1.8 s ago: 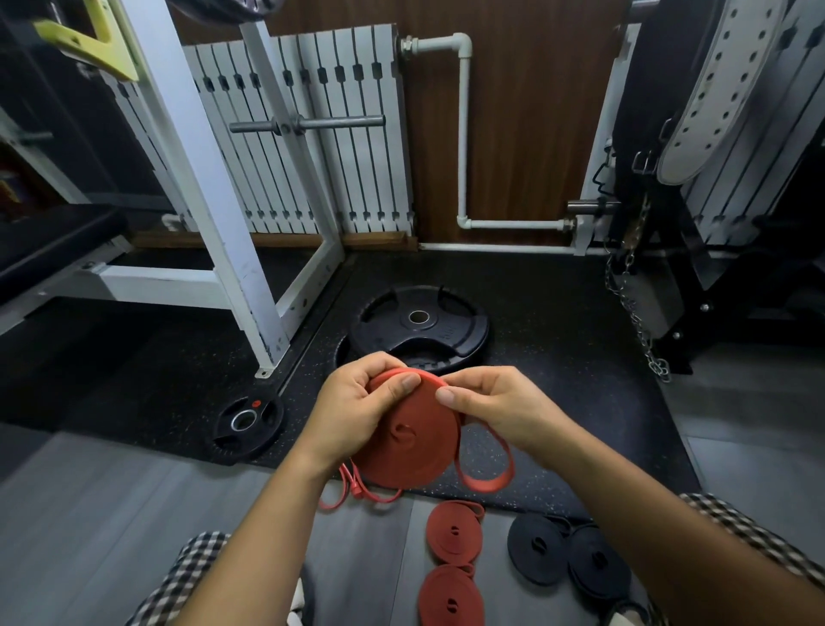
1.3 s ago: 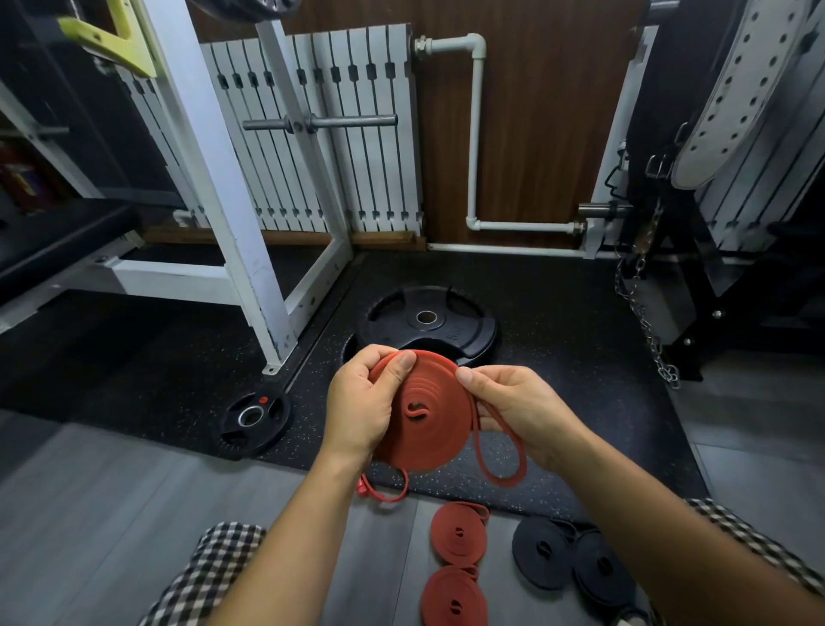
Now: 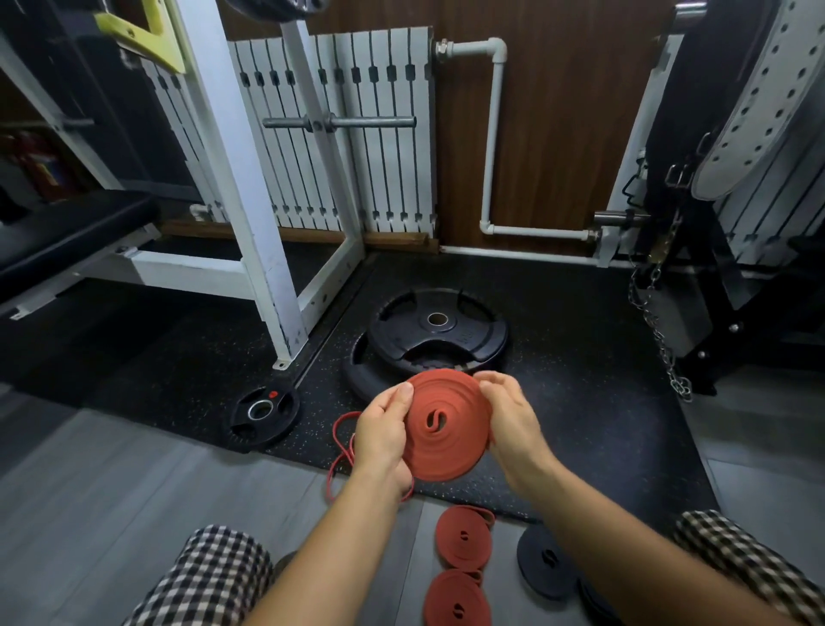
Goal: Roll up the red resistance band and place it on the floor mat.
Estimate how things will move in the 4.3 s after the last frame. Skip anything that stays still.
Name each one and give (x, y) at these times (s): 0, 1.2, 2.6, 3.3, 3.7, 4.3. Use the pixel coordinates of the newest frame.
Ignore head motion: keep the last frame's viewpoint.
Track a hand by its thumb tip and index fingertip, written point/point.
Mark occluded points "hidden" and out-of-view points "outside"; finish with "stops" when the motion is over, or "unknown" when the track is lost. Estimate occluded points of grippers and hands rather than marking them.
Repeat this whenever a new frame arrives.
coiled red resistance band: (441, 423) (400, 514) (396, 521) stops
knotted red resistance band: (344, 452) (344, 452) (380, 397) hidden (469, 407) (427, 331)
left hand: (410, 387)/(419, 386) (374, 521)/(373, 522) (359, 422)/(352, 417) (435, 332)/(443, 299) (454, 404)/(463, 375) (441, 379)/(442, 359)
right hand: (480, 382)/(468, 378) (421, 498)/(420, 496) (431, 487)/(429, 475) (468, 318)/(462, 305) (473, 392)/(467, 376) (459, 368)/(442, 361)

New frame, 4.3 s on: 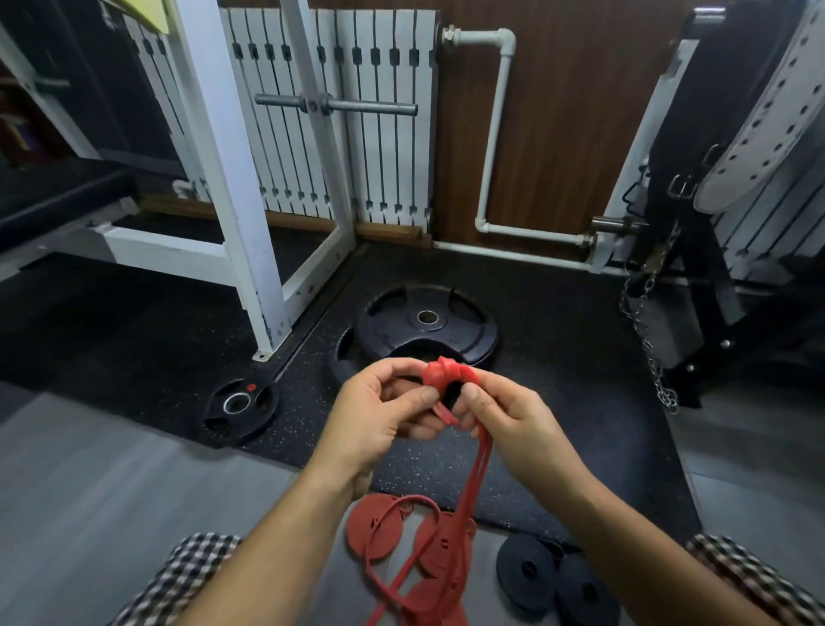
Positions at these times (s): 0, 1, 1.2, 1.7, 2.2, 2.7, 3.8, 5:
knotted red resistance band: (454, 387) (459, 419) (460, 409) (466, 412) (463, 435) (459, 411) (444, 407) (446, 404)
left hand: (436, 395)/(439, 373) (459, 406)/(460, 409) (452, 401)/(454, 401) (451, 403)/(458, 396) (468, 456)/(471, 438) (474, 414)/(471, 407) (454, 398)/(460, 396) (452, 394)/(446, 377)
right hand: (457, 383)/(440, 376) (458, 424)/(433, 407) (462, 417)/(452, 385) (474, 417)/(467, 400) (465, 438)/(451, 423) (469, 406)/(460, 388) (448, 432)/(445, 416) (460, 428)/(460, 403)

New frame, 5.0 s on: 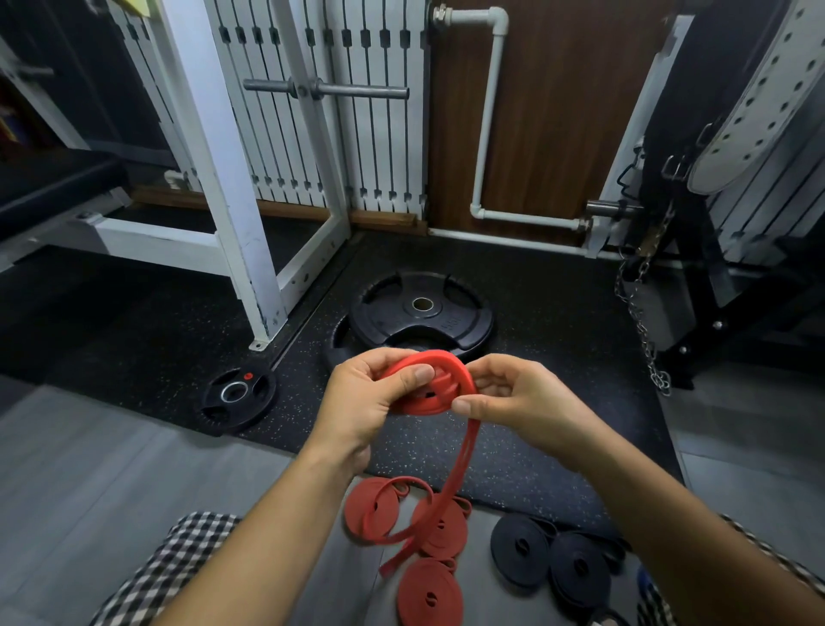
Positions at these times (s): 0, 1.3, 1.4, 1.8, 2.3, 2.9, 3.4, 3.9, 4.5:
knotted red resistance band: (433, 385) (441, 414) (438, 408) (426, 387) (425, 402) (429, 416) (426, 383) (430, 407) (422, 381)
left hand: (437, 373)/(431, 357) (443, 398)/(449, 373) (439, 390)/(443, 365) (419, 368)/(416, 345) (435, 386)/(438, 374) (439, 409)/(440, 371) (422, 358)/(424, 343) (446, 391)/(445, 373) (428, 356)/(425, 346)
right hand: (445, 406)/(446, 382) (446, 407)/(446, 391) (447, 401)/(445, 385) (438, 403)/(433, 388) (441, 412)/(436, 394) (451, 412)/(449, 410) (440, 396)/(435, 376) (438, 410)/(441, 398) (449, 387)/(441, 375)

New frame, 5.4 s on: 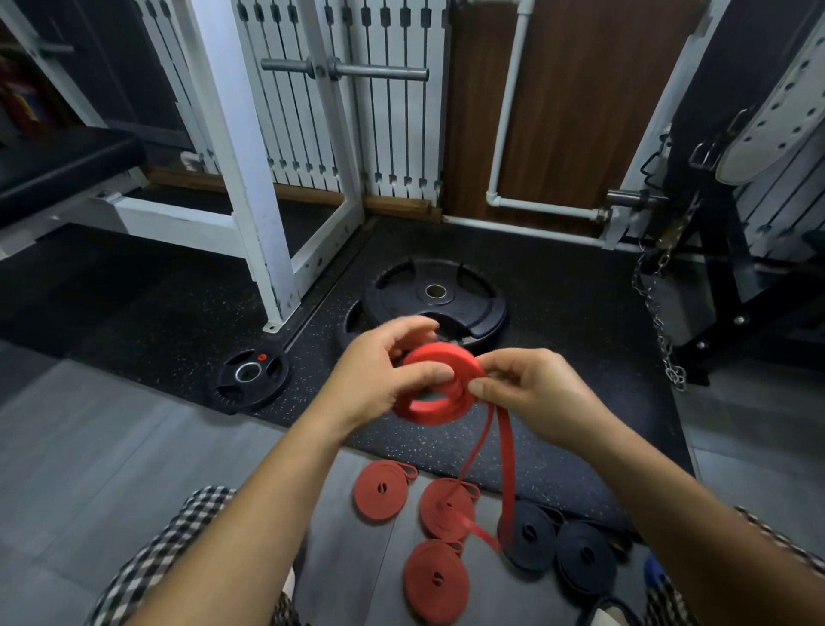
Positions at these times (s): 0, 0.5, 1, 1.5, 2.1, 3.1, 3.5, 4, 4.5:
knotted red resistance band: (437, 383) (441, 366) (431, 352) (446, 399) (437, 375) (440, 374) (442, 408) (446, 392) (444, 388)
left hand: (446, 370)/(441, 327) (440, 335)/(451, 323) (401, 315)/(411, 314) (462, 385)/(463, 365) (436, 342)/(437, 335) (425, 331)/(428, 330) (460, 358)/(464, 362) (433, 335)/(438, 346) (448, 353)/(447, 345)
right hand: (462, 385)/(454, 381) (480, 352)/(458, 353) (453, 366)/(441, 367) (462, 397)/(458, 396) (465, 388)/(455, 362) (472, 368)/(455, 368) (467, 392)/(457, 386) (470, 379)/(458, 377) (466, 389)/(460, 380)

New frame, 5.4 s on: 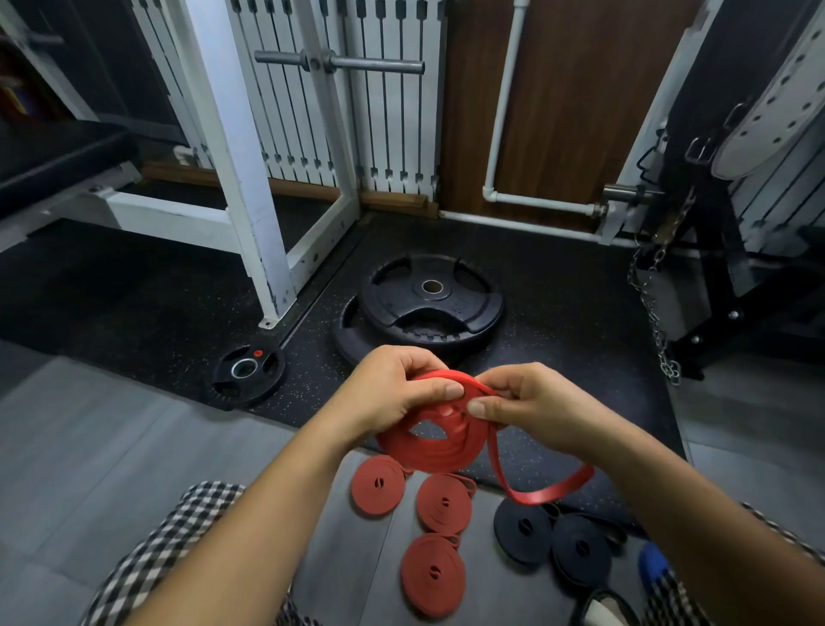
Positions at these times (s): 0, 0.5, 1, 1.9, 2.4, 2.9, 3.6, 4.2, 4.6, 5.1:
knotted red resistance band: (436, 421) (440, 413) (441, 404) (446, 418) (442, 400) (444, 401) (449, 411) (459, 426) (458, 418) (449, 414)
left hand: (463, 392)/(460, 384) (461, 369)/(463, 363) (444, 348)/(446, 349) (453, 351)/(452, 368) (435, 331)/(438, 346) (439, 332)/(438, 351) (445, 337)/(450, 356) (460, 355)/(458, 377) (453, 350)/(458, 374) (444, 346)/(448, 366)
right hand: (459, 406)/(453, 406) (467, 398)/(462, 398) (469, 389)/(462, 390) (462, 390)/(458, 394) (478, 368)/(454, 381) (470, 383)/(467, 383) (460, 385)/(456, 386) (468, 396)/(471, 401) (475, 391)/(473, 395) (492, 379)/(461, 362)

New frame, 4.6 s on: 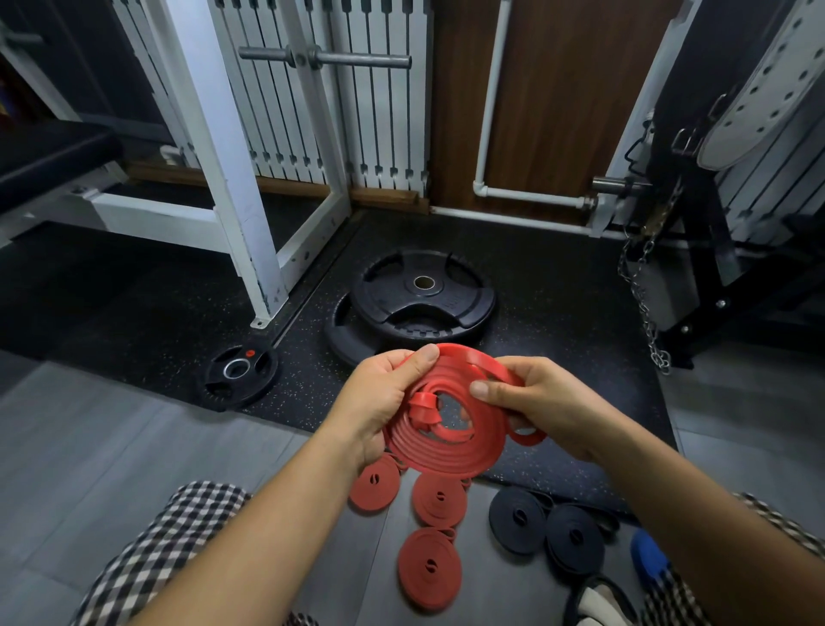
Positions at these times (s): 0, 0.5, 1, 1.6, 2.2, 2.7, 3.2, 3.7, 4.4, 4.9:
knotted red resistance band: (446, 412) (437, 408) (436, 407) (430, 404) (438, 402) (441, 429) (448, 433) (442, 425) stops
left hand: (440, 345)/(445, 369) (431, 341)/(435, 360) (429, 342)/(431, 362) (422, 335)/(427, 357) (428, 338)/(432, 356) (457, 380)/(450, 382) (459, 380)/(461, 383) (447, 371)/(447, 374) stops
right hand: (462, 384)/(460, 389) (480, 373)/(448, 356) (484, 369)/(457, 365) (461, 381)/(463, 403) (470, 374)/(459, 386) (468, 375)/(456, 393) (487, 368)/(474, 370) (469, 396)/(458, 387) (489, 372)/(475, 385) (486, 385)/(471, 381)

